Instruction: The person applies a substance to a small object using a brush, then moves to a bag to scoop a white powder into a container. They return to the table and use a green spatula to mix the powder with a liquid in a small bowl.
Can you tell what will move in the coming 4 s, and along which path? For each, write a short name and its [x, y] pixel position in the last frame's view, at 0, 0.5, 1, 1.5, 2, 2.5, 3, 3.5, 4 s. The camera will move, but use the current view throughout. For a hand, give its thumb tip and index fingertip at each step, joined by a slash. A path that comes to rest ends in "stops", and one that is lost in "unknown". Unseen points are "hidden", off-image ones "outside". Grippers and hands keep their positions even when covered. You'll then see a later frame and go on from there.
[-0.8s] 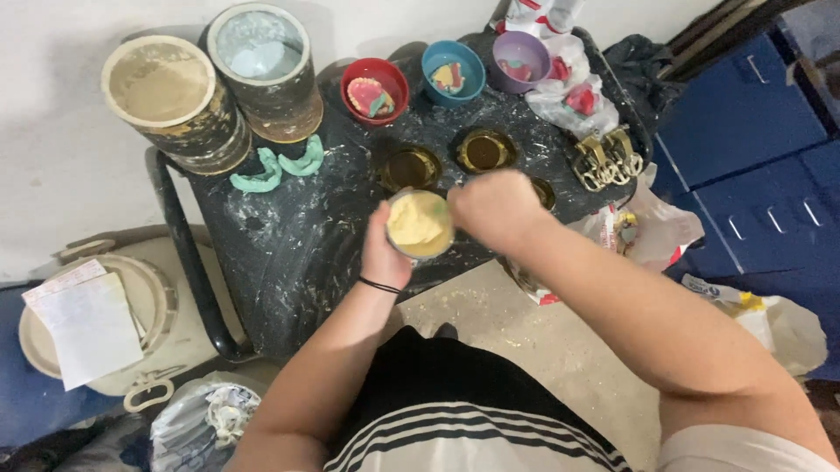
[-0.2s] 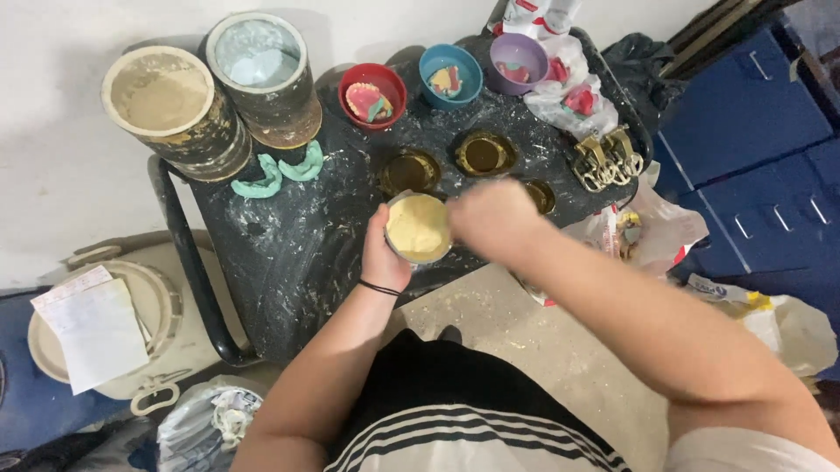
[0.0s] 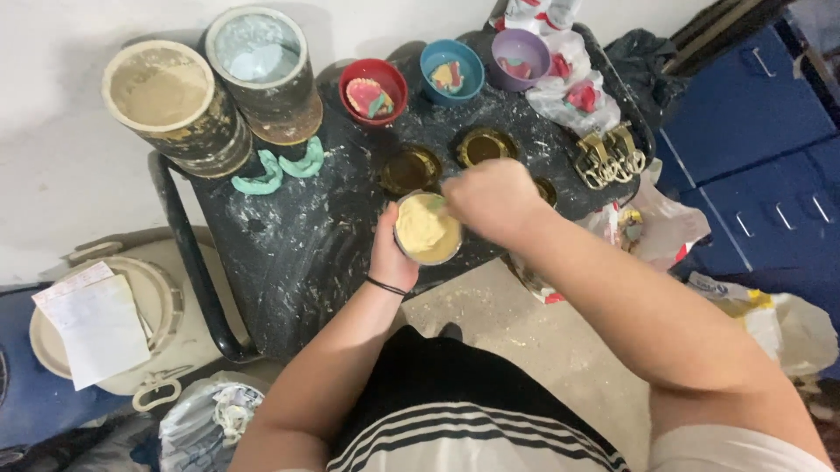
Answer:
small mixing bowl of yellow paste: [428, 228] [429, 220] [428, 214] [434, 215] [445, 219] [450, 219] [449, 216] [447, 213] [455, 215]
green spatula: [438, 210] [445, 210] [451, 210] [457, 210] [463, 202] [461, 199] [469, 205] [477, 211] [485, 218]
left hand: [393, 201]/[415, 193] [399, 193]/[419, 189] [402, 185]/[417, 186] [407, 183]/[423, 182] [414, 190]/[433, 188] [423, 188]/[441, 191] [422, 187]/[440, 189] [422, 189]/[436, 189] [420, 179]/[445, 181]
right hand: [467, 207]/[477, 219] [466, 213]/[475, 222] [471, 219]/[480, 228] [480, 214]/[491, 221] [491, 209]/[496, 223] [492, 200]/[498, 215] [489, 200]/[495, 218] [491, 221]/[498, 234] [508, 221]/[494, 215]

